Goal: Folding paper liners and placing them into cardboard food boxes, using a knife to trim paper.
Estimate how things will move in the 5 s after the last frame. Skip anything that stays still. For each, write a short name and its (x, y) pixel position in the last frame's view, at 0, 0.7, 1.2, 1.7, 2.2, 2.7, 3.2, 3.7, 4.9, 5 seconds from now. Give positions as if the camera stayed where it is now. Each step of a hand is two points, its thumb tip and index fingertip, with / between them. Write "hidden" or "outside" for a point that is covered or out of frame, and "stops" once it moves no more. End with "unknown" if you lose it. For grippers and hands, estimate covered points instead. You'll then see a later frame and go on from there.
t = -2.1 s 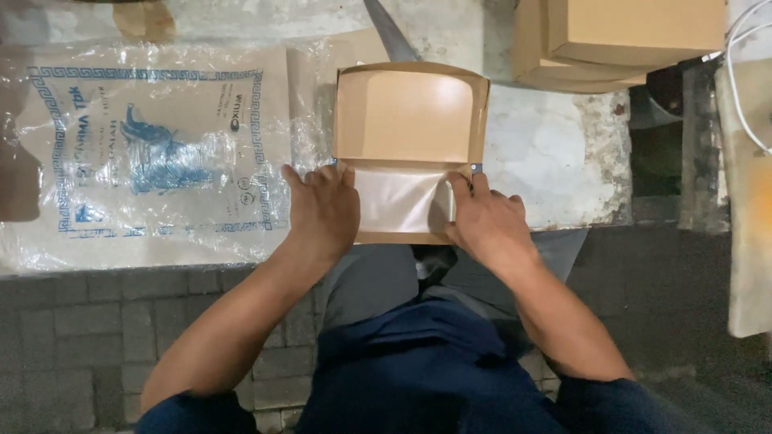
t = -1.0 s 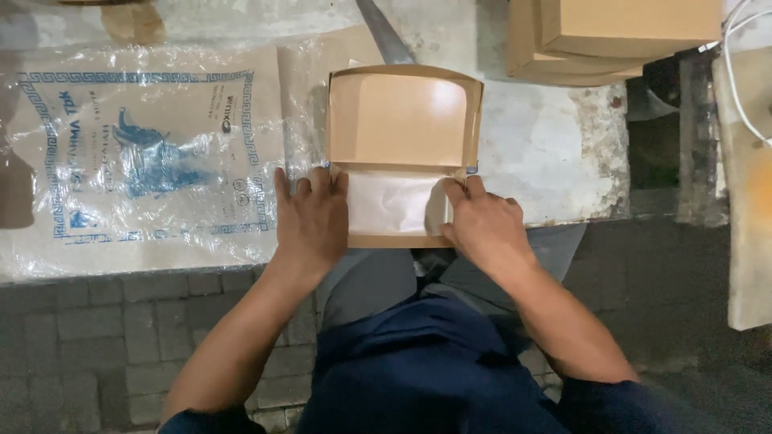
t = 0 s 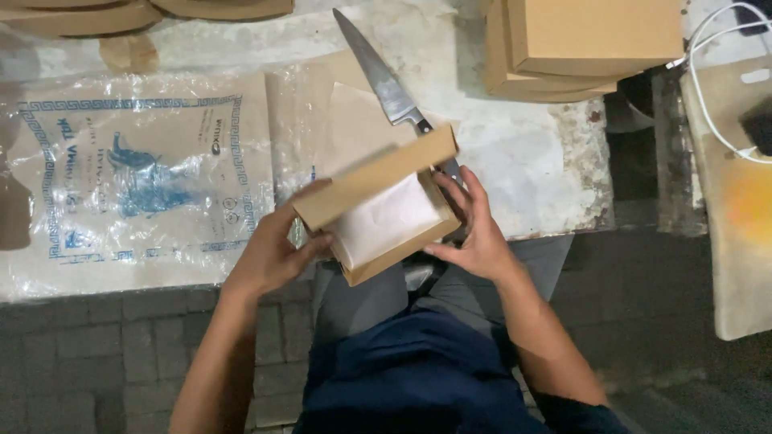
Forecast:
brown cardboard food box: (380, 203) (385, 208) (391, 186) (385, 185) (385, 186) (428, 188) (640, 7) outside (619, 4) (619, 4)
glossy paper liner: (358, 127) (358, 127) (358, 127) (358, 127) (358, 127) (358, 127) (358, 127) (358, 127) (393, 188) (380, 180)
left hand: (328, 240)/(325, 183) (379, 303)/(374, 228) (388, 273)/(360, 211) (371, 250)/(352, 208) (370, 251)/(358, 212) (416, 256)/(392, 193) (605, 58)/(653, 25) (565, 82)/(638, 10) (392, 252)/(397, 195) (413, 270)/(415, 204)
right hand: (422, 250)/(461, 163) (412, 196)/(475, 163) (381, 266)/(396, 228) (372, 255)/(380, 238) (415, 252)/(432, 236) (446, 271)/(467, 250) (520, 183)/(538, 172) (510, 188)/(521, 180) (448, 187)/(460, 164) (422, 169)/(441, 133)

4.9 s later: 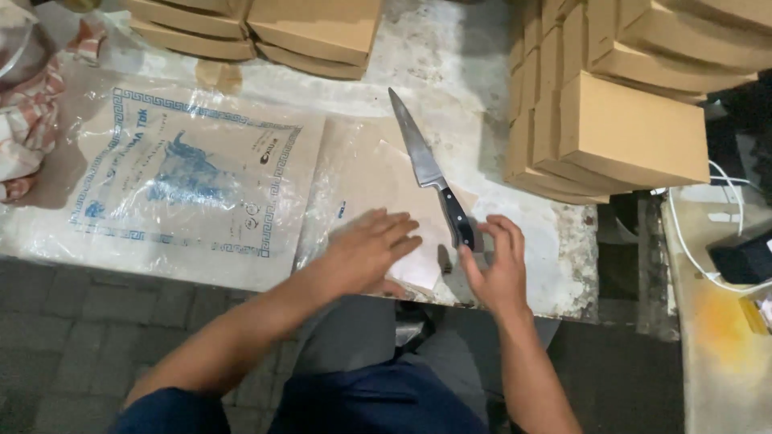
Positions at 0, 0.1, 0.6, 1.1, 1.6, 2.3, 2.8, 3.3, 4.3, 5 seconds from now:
black-handled kitchen knife: (428, 169) (428, 171) (459, 201) (505, 261) (506, 246) (508, 237) (508, 237) (508, 237) (505, 244) (484, 393)
glossy paper liner: (416, 235) (407, 225) (410, 239) (410, 220) (407, 218) (409, 206) (402, 205) (401, 201) (417, 217) (440, 221)
left hand: (401, 293)/(418, 242) (416, 315)/(432, 254) (422, 305)/(422, 301) (360, 227)/(361, 221) (361, 217)/(352, 199) (361, 217)/(351, 199) (359, 216)/(350, 200) (371, 229)/(376, 209) (395, 273)/(390, 247) (408, 291)/(421, 253)
right hand: (464, 247)/(479, 228) (445, 225)/(467, 199) (476, 244)/(473, 220) (519, 308)/(531, 285) (522, 289)/(526, 266) (397, 279)/(409, 237) (366, 270)/(372, 228) (365, 273)/(375, 229) (516, 282)/(526, 255) (484, 418)/(477, 428)

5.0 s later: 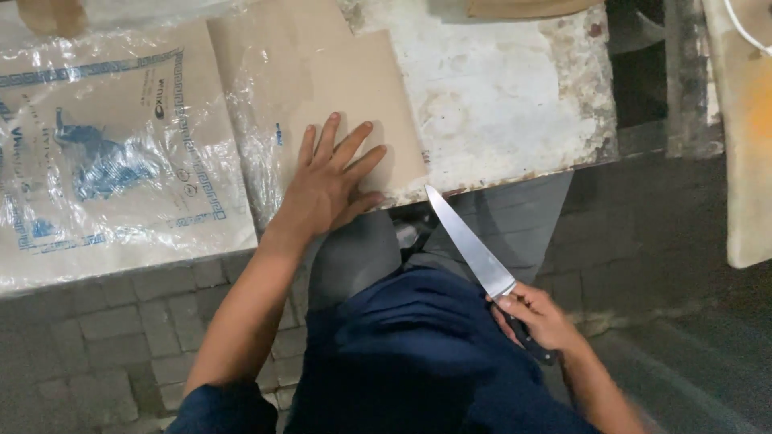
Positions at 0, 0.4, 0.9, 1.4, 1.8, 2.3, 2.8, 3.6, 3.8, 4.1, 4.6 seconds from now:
black-handled kitchen knife: (492, 275) (480, 259) (428, 213) (433, 191) (439, 201) (440, 199) (460, 184) (496, 217) (495, 233) (492, 229) (462, 185)
glossy paper liner: (374, 108) (379, 118) (366, 82) (368, 69) (387, 91) (392, 154) (395, 152) (395, 127) (398, 124) (407, 197) (408, 149)
glossy paper liner: hidden hidden hidden hidden hidden hidden hidden hidden hidden (412, 122) (408, 145)
left hand: (382, 199)/(384, 150) (386, 215)/(385, 161) (425, 133)/(402, 76) (417, 135)/(410, 82) (428, 158)/(423, 101) (424, 123)/(421, 73) (422, 126)/(413, 71) (404, 186)/(398, 189) (414, 182)/(360, 179) (418, 185)/(417, 166) (445, 141)/(432, 89)
right hand: (499, 296)/(494, 306) (482, 285)/(474, 290) (429, 241)/(416, 247) (428, 223)/(422, 240) (436, 234)/(424, 240) (432, 229)/(420, 234) (451, 222)/(438, 225) (487, 251)/(473, 252) (487, 264)/(473, 268) (480, 258)/(476, 281) (443, 212)/(439, 234)

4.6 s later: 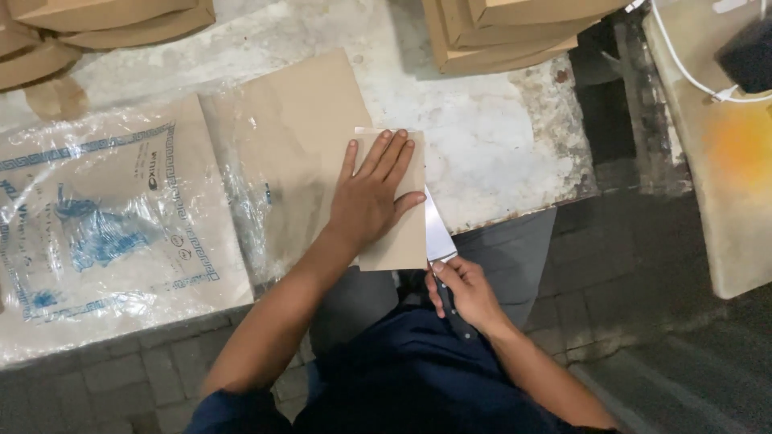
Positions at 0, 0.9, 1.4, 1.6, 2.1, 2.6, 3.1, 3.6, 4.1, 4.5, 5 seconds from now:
black-handled kitchen knife: (440, 244) (470, 210) (405, 124) (400, 121) (396, 125) stops
glossy paper liner: (391, 205) (383, 199) (348, 197) (334, 173) (308, 200) stops
glossy paper liner: (391, 199) (384, 195) (351, 192) (337, 167) (315, 163) (338, 148) (350, 125) (431, 18) (346, 58) (485, 171) (398, 218)
brown cardboard food box: hidden (107, 8) (107, 8) (107, 8) (107, 8) (107, 8) outside (356, 164) (380, 231) (327, 219) (325, 220)
left hand: (425, 195)/(410, 146) (413, 290)/(413, 240) (341, 226)/(338, 221) (308, 215)/(311, 201) (258, 184)/(261, 179) (187, 88)/(136, 41) (87, 27)/outside (354, 224)/(337, 187) (267, 209)/(283, 173) (258, 154)/(269, 125) (278, 125)/(295, 110)
right hand: (429, 260)/(428, 282) (487, 260)/(487, 222) (444, 157)/(433, 125) (440, 155)/(431, 123) (395, 196)/(410, 97) (390, 140)/(394, 134) (399, 136)/(449, 83) (375, 230)/(426, 114) (430, 228)/(429, 161) (503, 255)/(506, 208) (426, 225)/(413, 224)

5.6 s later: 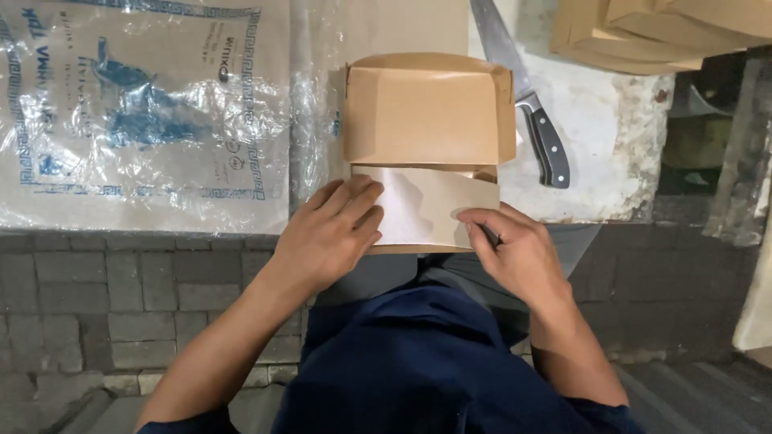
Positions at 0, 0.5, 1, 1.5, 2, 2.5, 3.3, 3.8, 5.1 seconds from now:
glossy paper liner: (422, 207) (418, 207) (422, 205) (421, 203) (420, 204) (442, 210) hidden hidden hidden
brown cardboard food box: (426, 154) (425, 155) (427, 157) (423, 156) (424, 148) (450, 182) (463, 150) (464, 167) outside
left hand: (385, 230)/(378, 214) (375, 223)/(374, 208) (364, 217)/(366, 197) (360, 215)/(360, 190) (361, 129)/(317, 92) (370, 218)/(391, 157) (417, 220)/(404, 179) (464, 242)/(437, 167) outside
right hand: (471, 222)/(460, 215) (464, 217)/(462, 209) (464, 232)/(474, 199) (473, 233)/(476, 179) (464, 262)/(504, 181) (523, 201)/(542, 178) (429, 224)/(444, 200) (477, 301)/(470, 221) (666, 134)/(702, 104)

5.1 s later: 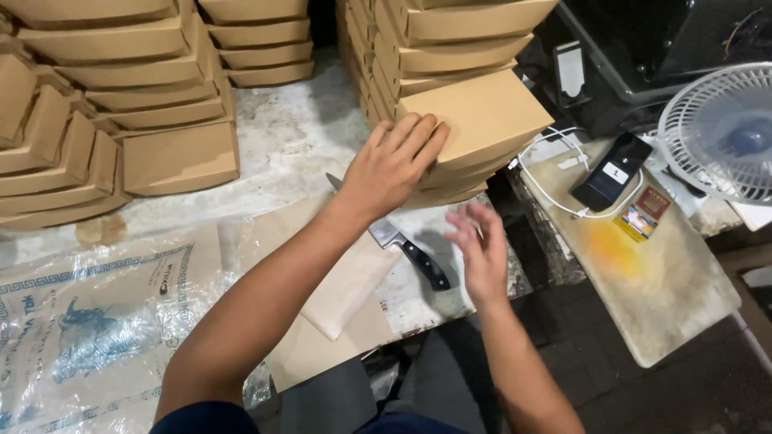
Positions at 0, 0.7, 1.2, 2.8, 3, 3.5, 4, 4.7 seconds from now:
glossy paper liner: (350, 285) (350, 285) (350, 285) (350, 285) (347, 261) (388, 317) (502, 295) (301, 314)
brown cardboard food box: (181, 159) (181, 159) (180, 154) (292, 340) (229, 286) (241, 273) (268, 273) (268, 273)
left hand: (433, 146)/(448, 126) (254, 194)/(237, 168) (203, 175)/(204, 145) (231, 284)/(236, 267) (169, 230)/(177, 228) (204, 213)/(210, 206) (335, 257)/(340, 238) (302, 333)/(308, 299)
right hand: (460, 229)/(471, 208) (418, 304)/(421, 307) (386, 315)/(382, 313) (379, 317)/(378, 286) (336, 348)/(341, 284) (427, 318)/(430, 311) (554, 291)/(568, 296) (348, 335)/(346, 345)

